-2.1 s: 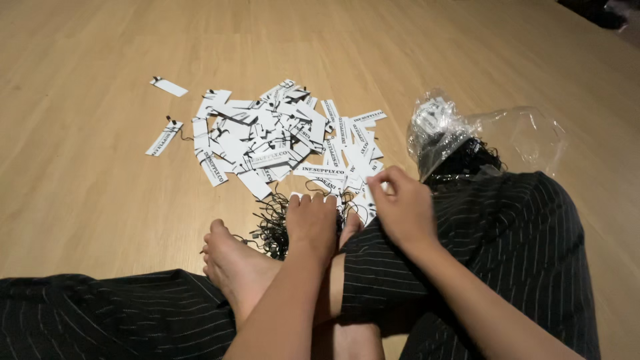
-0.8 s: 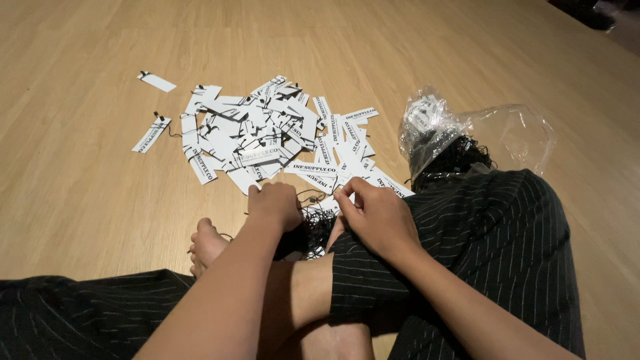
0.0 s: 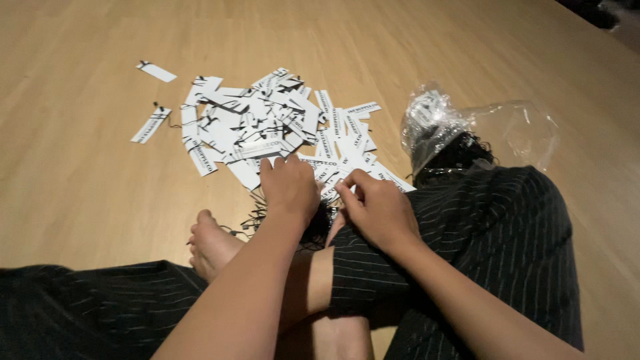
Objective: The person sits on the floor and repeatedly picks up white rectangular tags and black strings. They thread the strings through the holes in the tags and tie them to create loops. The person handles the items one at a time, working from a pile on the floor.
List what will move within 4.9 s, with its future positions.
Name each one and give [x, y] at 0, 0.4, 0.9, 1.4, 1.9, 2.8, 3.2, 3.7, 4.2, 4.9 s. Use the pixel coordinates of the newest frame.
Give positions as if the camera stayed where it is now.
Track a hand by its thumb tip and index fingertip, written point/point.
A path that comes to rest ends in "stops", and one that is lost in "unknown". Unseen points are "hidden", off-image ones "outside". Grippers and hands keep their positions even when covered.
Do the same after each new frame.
white printed tag: hidden hidden [310, 174] [323, 177] [322, 179] [298, 173] [325, 207] [303, 184] [299, 173] [307, 175]
left hand: [320, 182]/[301, 174] [327, 189]/[307, 186] [300, 191]/[298, 184] [324, 175]/[313, 173] [305, 163]/[318, 179] [285, 180]/[280, 156] [328, 216]/[328, 209] [301, 191]/[304, 175] [312, 177]/[308, 176] [325, 186]/[313, 182]
right hand: [343, 188]/[346, 193] [344, 190]/[348, 195] [343, 189]/[347, 194] [339, 182]/[340, 185] [338, 188]/[340, 190] [344, 179]/[346, 179] [332, 191]/[334, 196] [335, 185]/[339, 182] [341, 176]/[342, 175] [338, 187]/[336, 184]

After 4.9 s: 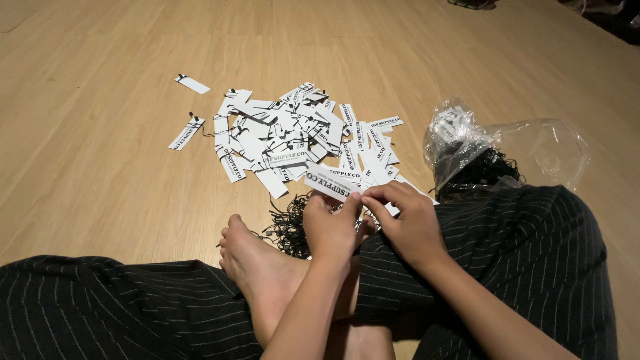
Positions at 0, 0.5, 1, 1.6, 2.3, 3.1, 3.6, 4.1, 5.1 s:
white printed tag: [333, 185] [341, 180] [350, 179] [317, 168] [334, 177] [342, 183] [339, 178] [332, 191] [336, 191]
black string with clasp: [361, 197] [360, 201] [367, 207] [362, 206] [356, 204] [372, 187] [353, 206] [364, 187] [362, 203]
left hand: [349, 196]/[337, 192] [355, 194]/[351, 189] [364, 199]/[364, 193] [337, 175]/[334, 175] [344, 192]/[323, 167] [371, 180]/[364, 194] [355, 203]/[342, 200] [360, 178]/[357, 197] [366, 203]/[357, 207]
right hand: [363, 198]/[362, 195] [359, 198]/[360, 193] [362, 208]/[353, 212] [412, 163]/[410, 176] [353, 213]/[348, 219] [365, 198]/[363, 203] [358, 210]/[357, 208] [362, 201]/[354, 206] [364, 205]/[366, 198]

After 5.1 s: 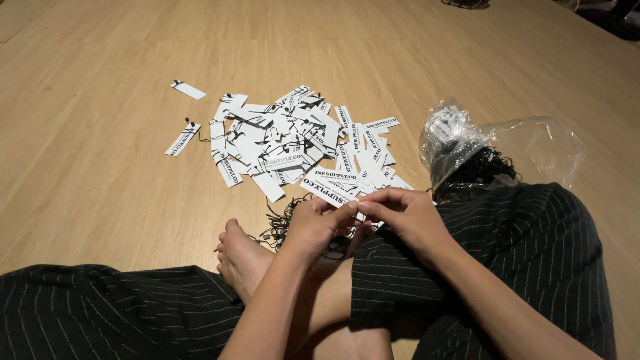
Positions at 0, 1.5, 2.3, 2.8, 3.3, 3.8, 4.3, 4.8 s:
white printed tag: [331, 194] [323, 212] [331, 203] [330, 202] [320, 198] [318, 194] [348, 178] [285, 125]
black string with clasp: [357, 205] [342, 230] [347, 230] [346, 230] [339, 222] [345, 211] [360, 205] hidden
left hand: [362, 205]/[353, 209] [341, 230]/[339, 230] [354, 237]/[340, 217] [345, 237]/[330, 208] [339, 227]/[319, 209] [337, 223]/[324, 208] [320, 197]/[313, 195] [334, 237]/[329, 227]
right hand: [359, 207]/[361, 200] [348, 232]/[347, 231] [347, 229]/[356, 231] [349, 228]/[353, 226] [347, 229]/[346, 225] [343, 227]/[345, 198] [362, 203]/[363, 206] [349, 212]/[355, 199]

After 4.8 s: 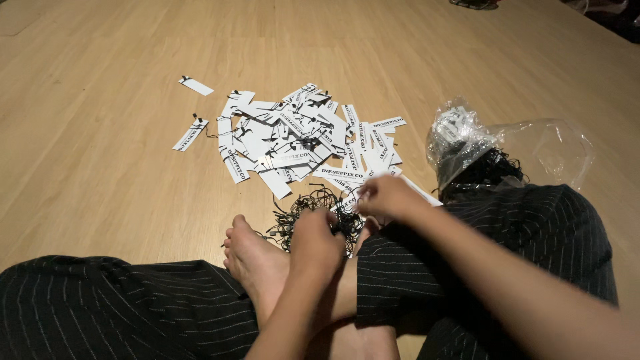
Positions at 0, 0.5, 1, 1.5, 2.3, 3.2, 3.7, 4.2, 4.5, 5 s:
black string with clasp: hidden hidden [353, 189] [346, 197] [351, 195] hidden hidden [371, 194] [368, 196] [372, 200]
white printed tag: hidden hidden hidden hidden hidden [384, 200] [379, 202] [399, 174] [383, 185] [380, 201]
left hand: [340, 235]/[335, 226] [335, 220]/[332, 222] [333, 196]/[332, 192] [326, 92]/[324, 86] [233, 145]/[236, 139] [329, 116]/[314, 100] [363, 153]/[370, 138] [356, 191]/[345, 167] [368, 191]/[359, 175] [380, 202]/[361, 192]
right hand: [355, 211]/[360, 199] [343, 229]/[340, 221] [371, 181]/[369, 179] [346, 207]/[340, 203] [349, 196]/[348, 197] [380, 226]/[396, 200] [387, 204]/[391, 205] [401, 175]/[402, 165] [385, 172]/[386, 165] [373, 176]/[366, 168]

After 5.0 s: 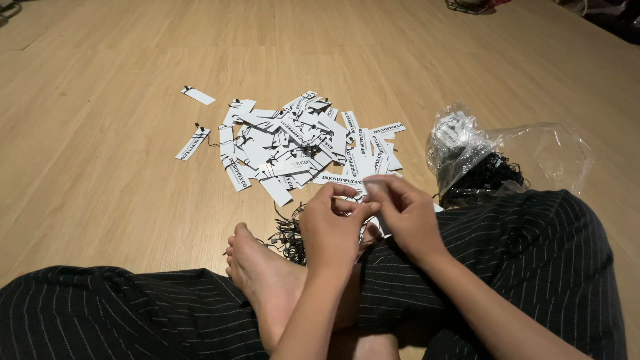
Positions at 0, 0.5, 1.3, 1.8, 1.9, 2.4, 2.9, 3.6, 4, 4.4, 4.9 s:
black string with clasp: [371, 207] [377, 200] [380, 190] [381, 184] [383, 182] [382, 184] [380, 191] [377, 202] [378, 203] [375, 206] [375, 189]
white printed tag: [379, 207] [391, 209] [379, 200] [389, 210] [391, 209] [385, 209] [383, 209] [371, 224] [370, 224] [368, 225] [371, 216]
left hand: [379, 209]/[361, 198] [372, 196]/[369, 189] [335, 194]/[344, 190] [376, 184]/[370, 165] [378, 182]/[371, 166] [375, 185]/[371, 168] [380, 183]/[370, 165] [373, 205]/[361, 206] [378, 207]/[361, 212] [374, 210]/[361, 215] [372, 185]/[357, 206]
right hand: [372, 182]/[365, 175] [379, 175]/[377, 183] [360, 196]/[387, 159] [377, 186]/[375, 184] [384, 181]/[388, 181] [384, 183]/[377, 177] [394, 181]/[378, 182] [378, 198]/[373, 206] [377, 200]/[371, 209] [371, 207]/[362, 215] [378, 197]/[367, 191]

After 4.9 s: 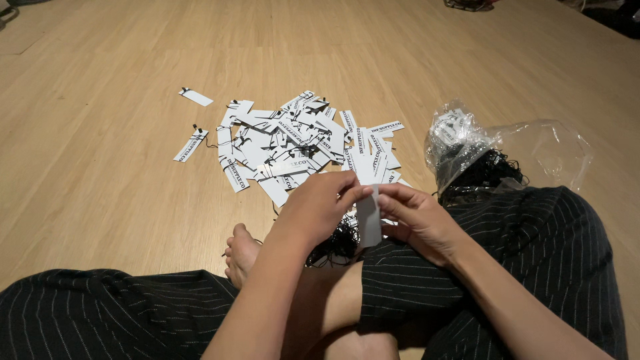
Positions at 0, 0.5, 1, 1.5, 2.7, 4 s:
black string with clasp: [373, 189] [377, 183] hidden hidden [369, 192] [359, 199]
white printed tag: [369, 216] [373, 215] [378, 215] [393, 153] [410, 217] [365, 182]
left hand: [369, 185]/[355, 206] [374, 181]/[356, 199] [384, 178]/[373, 195] [352, 145]/[358, 155] [358, 200]/[361, 206] [347, 188]/[348, 180]
right hand: [376, 196]/[365, 191] [384, 184]/[367, 180] [392, 186]/[375, 188] [420, 186]/[422, 182] [388, 171]/[387, 170] [356, 206]/[358, 201]

